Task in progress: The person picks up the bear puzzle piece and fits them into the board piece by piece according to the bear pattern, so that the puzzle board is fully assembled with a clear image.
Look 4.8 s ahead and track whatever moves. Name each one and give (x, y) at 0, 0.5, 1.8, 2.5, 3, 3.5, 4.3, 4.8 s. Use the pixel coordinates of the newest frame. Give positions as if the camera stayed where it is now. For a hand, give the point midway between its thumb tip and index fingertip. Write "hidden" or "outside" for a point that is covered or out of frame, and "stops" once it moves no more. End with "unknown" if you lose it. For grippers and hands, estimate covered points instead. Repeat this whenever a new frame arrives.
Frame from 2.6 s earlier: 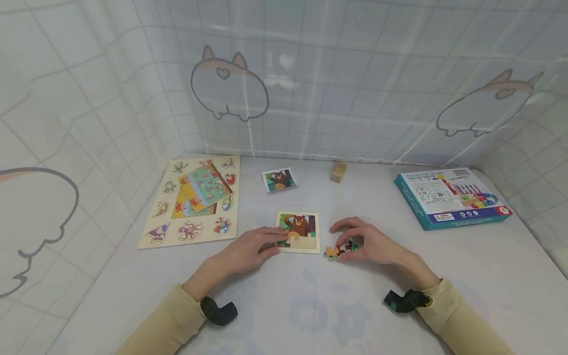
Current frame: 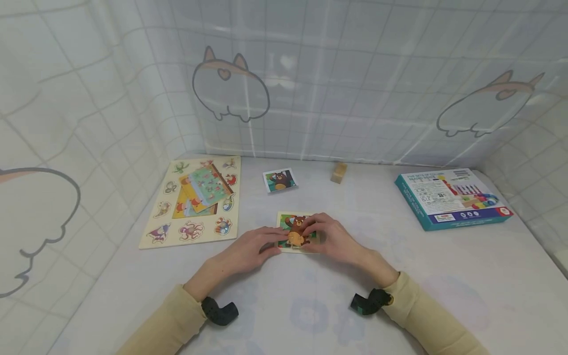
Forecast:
right hand: (295, 246) (294, 247) (293, 247) (294, 244) (296, 243) (297, 242) (297, 241) (328, 235)

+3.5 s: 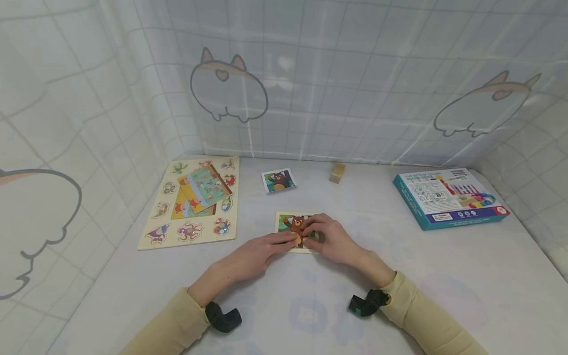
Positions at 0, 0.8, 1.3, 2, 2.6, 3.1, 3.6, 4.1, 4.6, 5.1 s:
teal and brown corner puzzle piece: hidden hidden (352, 251) (352, 251) (351, 250) (351, 249) (350, 245) (323, 236) (314, 238) (312, 238)
right hand: (295, 242) (296, 241) (326, 235) (348, 249) (348, 255) (349, 254) (348, 251) (320, 242) (307, 245) (305, 246)

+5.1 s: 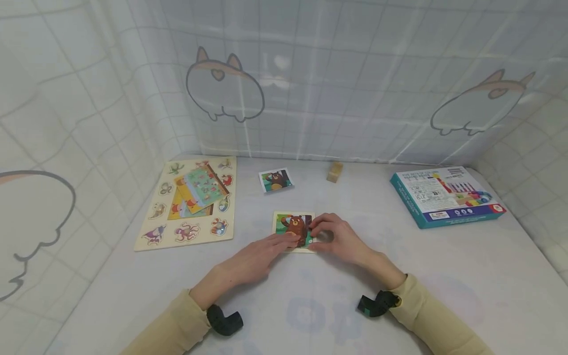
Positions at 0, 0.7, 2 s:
left hand: (277, 253) (292, 257) (294, 258)

